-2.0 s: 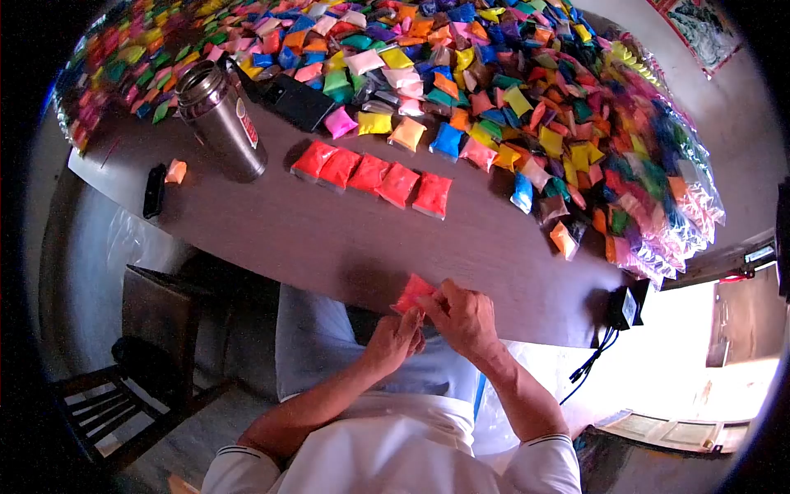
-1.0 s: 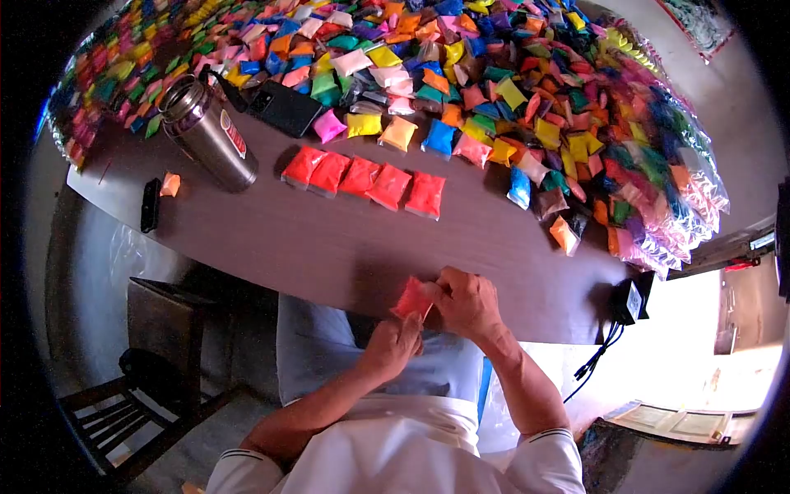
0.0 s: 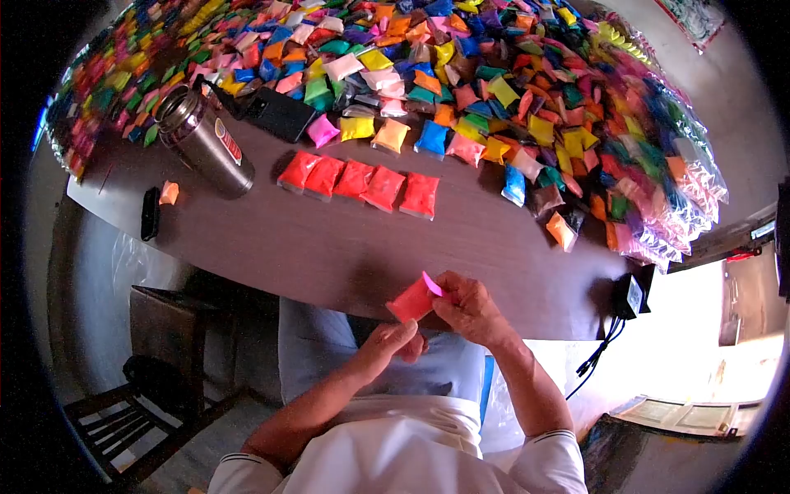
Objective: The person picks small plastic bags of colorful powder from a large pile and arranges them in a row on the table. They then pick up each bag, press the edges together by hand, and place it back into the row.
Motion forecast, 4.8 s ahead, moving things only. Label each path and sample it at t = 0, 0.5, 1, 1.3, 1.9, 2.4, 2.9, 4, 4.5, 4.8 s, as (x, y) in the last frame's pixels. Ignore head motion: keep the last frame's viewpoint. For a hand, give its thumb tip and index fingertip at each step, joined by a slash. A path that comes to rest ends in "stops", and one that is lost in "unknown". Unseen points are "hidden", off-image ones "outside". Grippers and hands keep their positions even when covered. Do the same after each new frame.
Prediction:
small pink plastic tool: (432, 285) (446, 284) (444, 288) (442, 291) (439, 296) (441, 291) (446, 284) (454, 268) (439, 295) (435, 289)
left hand: (411, 321)/(412, 355) (415, 315)/(414, 351) (420, 315)/(417, 346) (420, 315)/(420, 342) (416, 314)/(421, 339) (419, 315)/(415, 345) (416, 315)/(417, 339) (415, 311)/(417, 336) (425, 307)/(423, 329) (424, 308)/(419, 339)
right hand: (438, 299)/(433, 296) (455, 290)/(458, 299) (444, 301)/(457, 305) (446, 295)/(459, 299) (440, 296)/(455, 301) (454, 299)/(469, 304) (459, 288)/(474, 295) (462, 279)/(476, 287) (434, 302)/(450, 306) (434, 296)/(448, 299)

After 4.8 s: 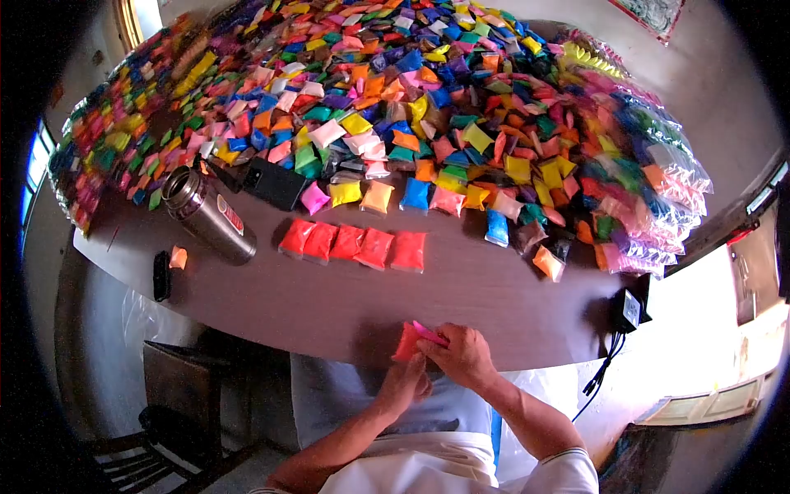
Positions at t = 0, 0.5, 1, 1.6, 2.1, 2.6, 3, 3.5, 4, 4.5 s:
small red powder bag: (411, 342) (426, 333) (450, 267) (437, 255) stops
small red powder bag: hidden hidden hidden hidden hidden (501, 100) (493, 98) (494, 104) (484, 193) (402, 306)
small pink plastic tool: (430, 335) (441, 322) (458, 256) (437, 252) (470, 237) (507, 111) (486, 95) (503, 132) (526, 192) (431, 290)
left hand: (421, 353)/(419, 381) (419, 360)/(409, 385) (372, 351)/(364, 385) (335, 293)/(338, 329) (372, 315)/(362, 328) (380, 314)/(369, 328) (372, 317)/(365, 327) (369, 316)/(364, 328) (379, 315)/(365, 328) (406, 319)/(402, 313)
right hand: (429, 341)/(443, 343) (431, 333)/(452, 317) (449, 263)/(465, 259) (441, 263)/(449, 250) (464, 235)/(464, 234) (503, 113)/(503, 107) (481, 99)/(484, 100) (483, 109)/(490, 109) (513, 191)/(495, 207) (421, 300)/(416, 298)

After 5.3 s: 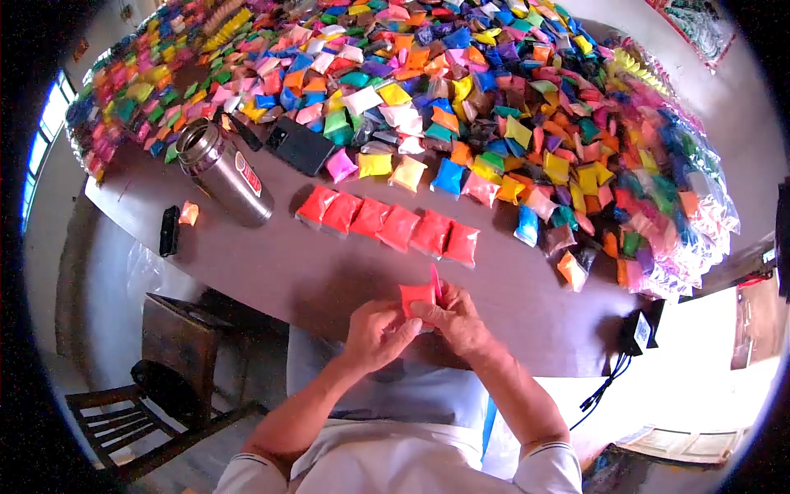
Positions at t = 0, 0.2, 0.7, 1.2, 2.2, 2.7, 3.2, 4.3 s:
small red powder bag: (418, 300) (419, 303) (417, 308) (420, 309) (420, 320) (421, 310) (423, 314) (420, 307)
small pink plastic tool: (436, 282) (441, 287) (440, 288) (445, 290) stops
left hand: (419, 323)/(411, 325) (414, 323)/(405, 324) (419, 331)/(410, 328) (415, 328)/(410, 323) (404, 320)/(407, 321) (401, 316)/(408, 318) (403, 321)/(404, 328) (408, 320)/(406, 321)
right hand: (415, 304)/(413, 300) (417, 303)/(412, 301) (415, 308)/(409, 308) (419, 304)/(412, 308) (416, 314)/(416, 315) (413, 319)/(406, 317) (420, 303)/(411, 308) (423, 304)/(410, 307)

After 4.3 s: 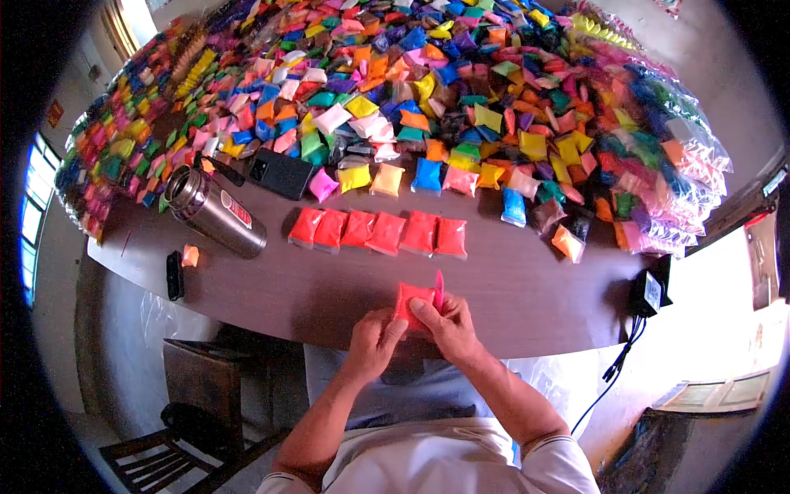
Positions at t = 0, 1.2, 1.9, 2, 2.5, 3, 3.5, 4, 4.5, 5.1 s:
small pink plastic tool: (438, 289) (425, 283) (423, 286) (418, 286) (426, 289) (432, 282) (427, 284) (434, 288) (429, 285) (434, 282)
left hand: (406, 320)/(406, 321) (408, 325)/(405, 336) (398, 320)/(401, 334) (397, 319)/(401, 334) (388, 317)/(399, 326) (398, 319)/(406, 322) (397, 319)/(405, 325) (392, 319)/(399, 332) (400, 324)/(407, 320) (405, 323)/(406, 327)
right hand: (416, 301)/(405, 306) (409, 306)/(406, 313) (429, 313)/(411, 310) (431, 318)/(408, 316) (405, 319)/(403, 299) (417, 296)/(412, 303) (412, 303)/(407, 316) (417, 308)/(409, 318) (408, 314)/(404, 317) (415, 302)/(409, 302)

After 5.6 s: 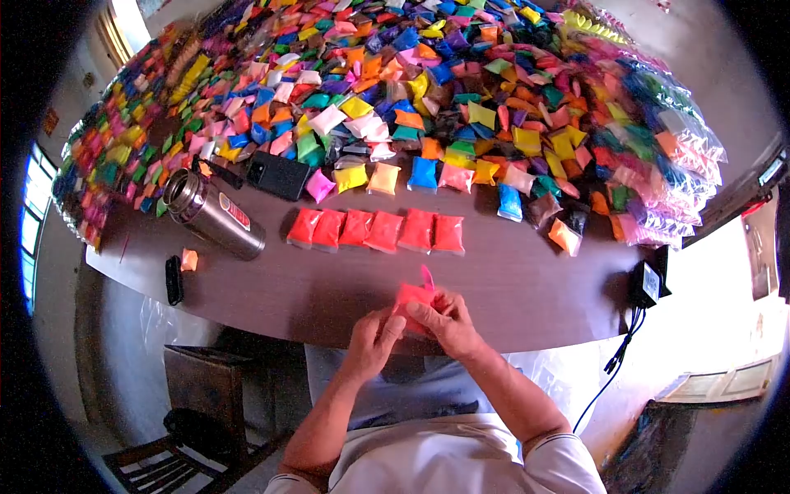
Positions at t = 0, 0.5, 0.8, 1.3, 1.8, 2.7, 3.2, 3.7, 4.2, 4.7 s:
small pink plastic tool: (427, 279) (424, 277) (442, 279) (435, 291) (440, 289) (435, 290) (441, 290) (439, 290) (442, 292) (446, 296)
left hand: (402, 317)/(404, 320) (399, 317)/(400, 325) (399, 316)/(401, 322) (408, 320)/(407, 324) (405, 320)/(405, 325) (408, 332)/(411, 332) (414, 327)/(411, 316) stops
right hand: (412, 305)/(407, 306) (427, 294)/(410, 298) (440, 284)/(431, 292) (417, 303)/(410, 303) (430, 301)/(426, 307) (409, 317)/(413, 320) (416, 312)/(412, 316) (415, 315)/(410, 318) (420, 304)/(413, 307) (423, 314)/(416, 317)

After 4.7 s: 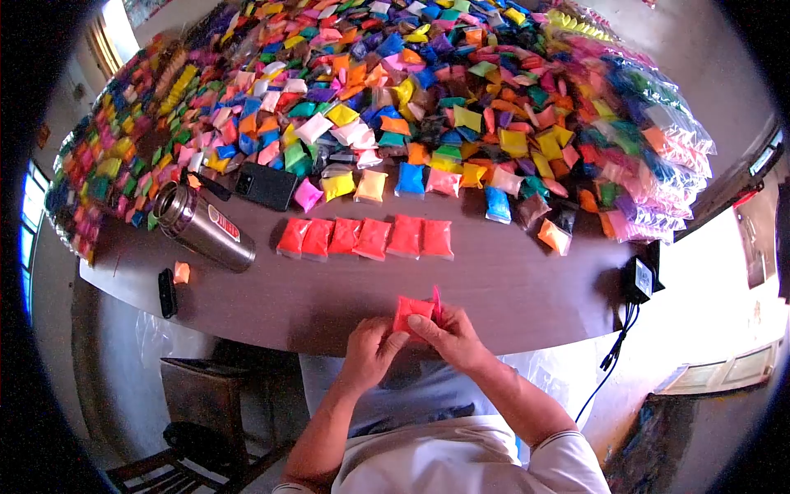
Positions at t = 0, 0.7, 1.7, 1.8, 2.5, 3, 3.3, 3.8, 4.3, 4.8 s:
small red powder bag: (413, 315) (418, 317) (427, 347) (433, 345) (418, 346) (426, 346) (426, 342) (426, 342) (425, 343) (421, 346)
left hand: (407, 333)/(401, 329) (411, 336)/(400, 337) (403, 354)/(413, 376) (408, 351)/(414, 375) (417, 356)/(424, 372) (417, 360)/(427, 379) (422, 358)/(429, 380) (425, 357)/(433, 377) (425, 358)/(431, 378) (419, 359)/(425, 382)
right hand: (414, 319)/(407, 323) (429, 318)/(419, 316) (430, 319)/(419, 322) (441, 308)/(433, 312) (435, 338)/(430, 329) (447, 348)/(453, 344) (443, 343)/(457, 341) (437, 348)/(449, 348) (433, 345)/(449, 342) (435, 342)/(447, 341)

